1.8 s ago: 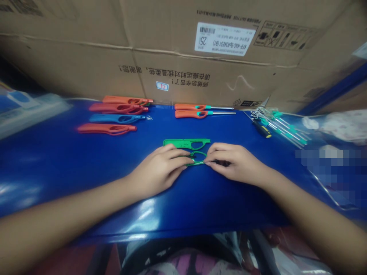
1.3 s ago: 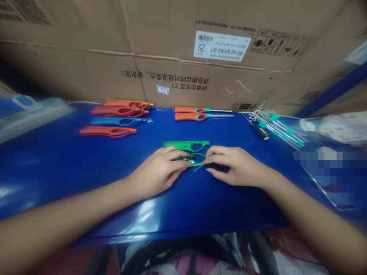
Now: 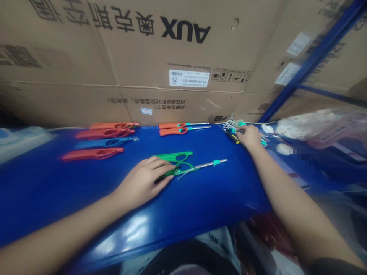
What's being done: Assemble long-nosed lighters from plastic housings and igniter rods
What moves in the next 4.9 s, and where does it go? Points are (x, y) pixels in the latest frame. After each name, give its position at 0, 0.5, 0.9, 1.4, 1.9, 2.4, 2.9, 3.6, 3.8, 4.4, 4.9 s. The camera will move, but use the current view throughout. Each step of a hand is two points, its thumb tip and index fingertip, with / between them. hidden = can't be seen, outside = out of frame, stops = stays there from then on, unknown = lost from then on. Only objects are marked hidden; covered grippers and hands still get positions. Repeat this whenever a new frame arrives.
green lighter housing half with igniter rod: (175, 170) (176, 170) (176, 170) (176, 171) (176, 171) (176, 171) (176, 173) (175, 174) (176, 176) stops
small teal plastic trigger: hidden hidden hidden hidden hidden (214, 131) (198, 151) (185, 169) (187, 172) (184, 168) (186, 173)
left hand: (172, 176)/(177, 170) (172, 177)/(176, 169) (171, 177)/(175, 169) (171, 177)/(175, 169) (171, 177)/(175, 169) (171, 176)/(176, 169) (172, 178)/(180, 169) (173, 179)/(180, 171) (174, 182)/(181, 173) stops
right hand: (236, 134)/(236, 132) (237, 133)/(236, 133) (240, 130)/(239, 131) (232, 133)/(236, 134) (236, 136)/(235, 136) (218, 134)/(219, 135) (202, 153)/(204, 153) (191, 171)/(192, 173) (193, 171)/(193, 175) (191, 171)/(193, 173) (191, 174)/(195, 175)

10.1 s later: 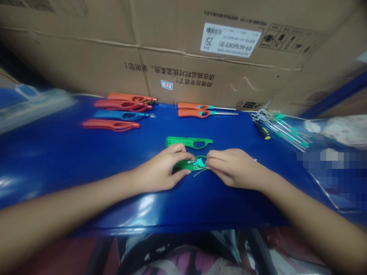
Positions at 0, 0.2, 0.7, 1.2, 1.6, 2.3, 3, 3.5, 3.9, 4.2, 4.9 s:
right hand: (209, 167)/(209, 169) (211, 167)/(209, 169) (215, 165)/(210, 166) (209, 171)/(205, 171) (216, 166)/(214, 168) (216, 168)/(212, 171) (216, 166)/(213, 170) (216, 166)/(213, 168) (216, 166)/(214, 169) (216, 165)/(215, 170) (263, 122)/(259, 113)

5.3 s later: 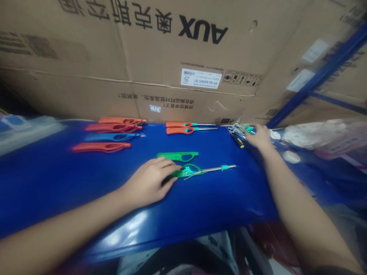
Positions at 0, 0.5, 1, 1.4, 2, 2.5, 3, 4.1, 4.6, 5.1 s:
clear lighter fuel tank with metal valve: hidden hidden hidden hidden (249, 118) (181, 163) (166, 152) (172, 166) (172, 170) (173, 169)
left hand: (176, 177)/(183, 170) (177, 177)/(185, 170) (177, 177)/(185, 171) (178, 177)/(185, 170) (178, 178)/(186, 170) (184, 165)/(188, 168) (174, 157)/(171, 152) (178, 169)/(182, 160) (180, 173)/(181, 168) (180, 172)/(182, 168)
right hand: (245, 133)/(248, 127) (244, 126)/(246, 123) (247, 127)/(247, 125) (243, 128)/(247, 124) (249, 118)/(249, 118) (184, 180)/(177, 178) (188, 180)/(185, 176) (189, 172)/(185, 173) (189, 171)/(182, 169) (189, 168)/(186, 173)

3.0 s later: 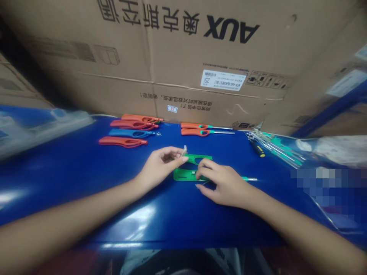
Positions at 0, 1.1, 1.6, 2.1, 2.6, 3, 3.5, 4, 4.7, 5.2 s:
clear lighter fuel tank with metal valve: (181, 153) (186, 168) (185, 171) stops
left hand: (189, 159)/(186, 154) (191, 172)/(196, 163) (193, 175)/(194, 170) (194, 175)/(195, 171) stops
right hand: (200, 184)/(198, 180) (202, 176)/(198, 176) (203, 175)/(196, 172) (203, 172)/(199, 177) (202, 173)/(197, 175) (201, 174)/(199, 174) (202, 175)/(202, 177) stops

